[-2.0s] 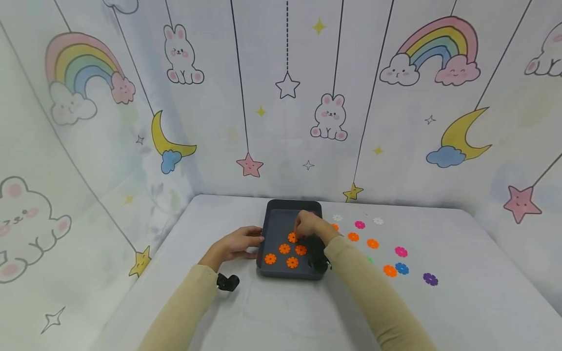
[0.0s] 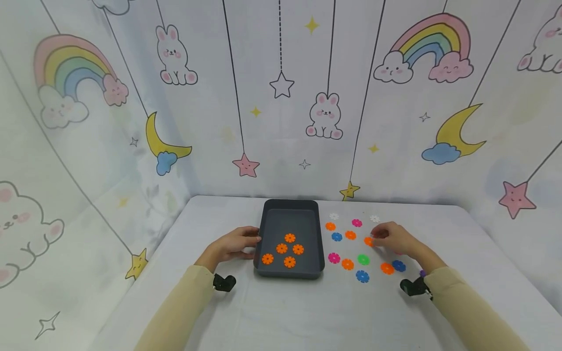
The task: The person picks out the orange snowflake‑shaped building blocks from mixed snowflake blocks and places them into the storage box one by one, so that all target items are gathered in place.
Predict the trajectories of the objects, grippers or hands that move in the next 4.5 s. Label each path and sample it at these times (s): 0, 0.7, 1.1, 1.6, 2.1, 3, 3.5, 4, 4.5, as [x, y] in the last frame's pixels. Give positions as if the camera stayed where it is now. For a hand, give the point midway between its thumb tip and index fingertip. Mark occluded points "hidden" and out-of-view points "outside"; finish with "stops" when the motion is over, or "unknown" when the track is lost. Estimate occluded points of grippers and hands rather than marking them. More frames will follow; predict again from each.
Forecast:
orange snowflake block: [369, 241] [370, 240] [372, 241] [349, 231] [312, 227] [278, 230] [274, 234] stops
right hand: [374, 240] [375, 242] [378, 241] [354, 230] [319, 227] [281, 228] [278, 233] [280, 231] [295, 226]

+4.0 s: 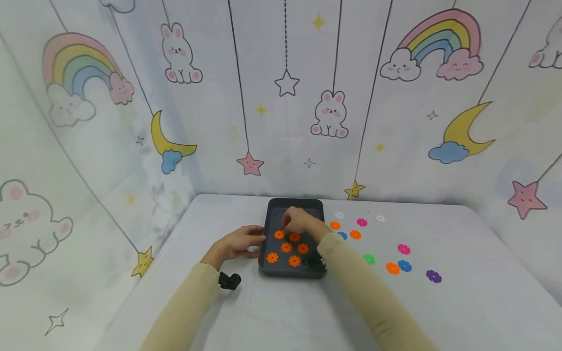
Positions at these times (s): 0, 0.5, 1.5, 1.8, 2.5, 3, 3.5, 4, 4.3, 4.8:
orange snowflake block: [393, 268] [393, 268] [393, 268] [393, 268] [392, 267] [394, 268] [389, 264] [357, 244] [333, 236] [312, 230]
right hand: [284, 230] [300, 225] [383, 244] [395, 259] [396, 271] [399, 271] [393, 263] [360, 243] [338, 235] [313, 229]

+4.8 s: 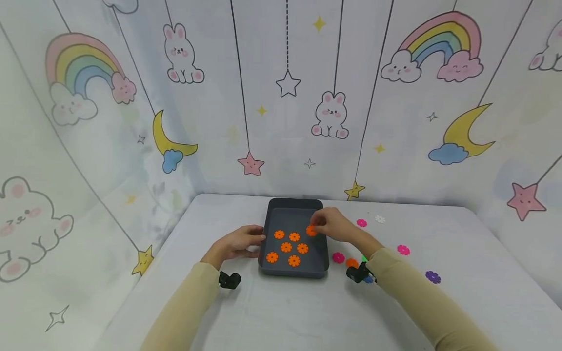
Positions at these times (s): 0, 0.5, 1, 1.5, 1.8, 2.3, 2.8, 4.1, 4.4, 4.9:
orange snowflake block: [355, 235] [355, 235] [355, 235] [355, 235] [355, 235] [355, 235] [355, 235] [329, 221] [312, 219] [294, 220]
right hand: [313, 229] [308, 233] [306, 234] [317, 228] [340, 228] [360, 233] [358, 237] [333, 223] [315, 218] [296, 219]

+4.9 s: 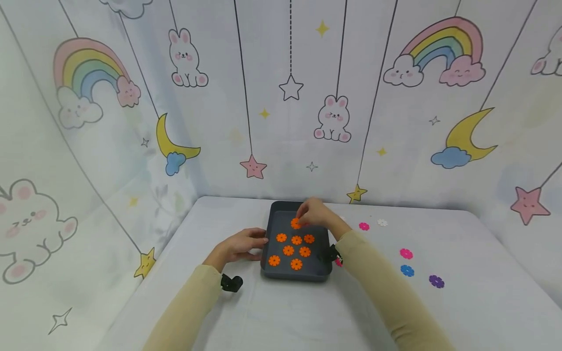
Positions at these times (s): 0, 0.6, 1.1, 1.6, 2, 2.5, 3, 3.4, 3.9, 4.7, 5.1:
orange snowflake block: [337, 229] [337, 229] [337, 229] [337, 229] [337, 229] [337, 229] [337, 229] [339, 230] [339, 220] [303, 222] [303, 226]
right hand: [298, 222] [294, 228] [295, 225] [320, 218] [341, 224] [342, 229] [341, 230] [344, 229] [343, 220] [306, 220] [307, 225]

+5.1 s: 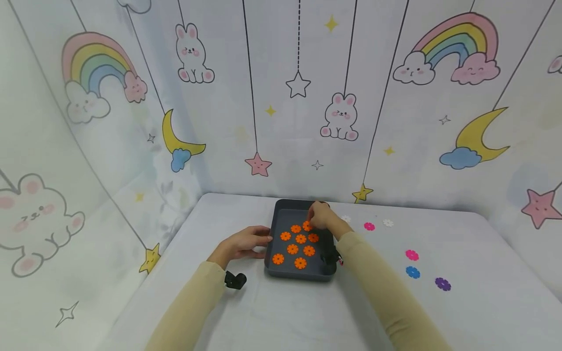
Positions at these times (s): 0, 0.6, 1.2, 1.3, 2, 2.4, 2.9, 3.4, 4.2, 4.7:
orange snowflake block: [360, 268] [360, 268] [360, 268] [360, 268] [360, 268] [360, 268] [360, 268] [361, 268] [316, 230] [290, 219]
right hand: [311, 224] [311, 225] [316, 219] [319, 219] [354, 233] [366, 252] [363, 268] [364, 266] [321, 230] [293, 217]

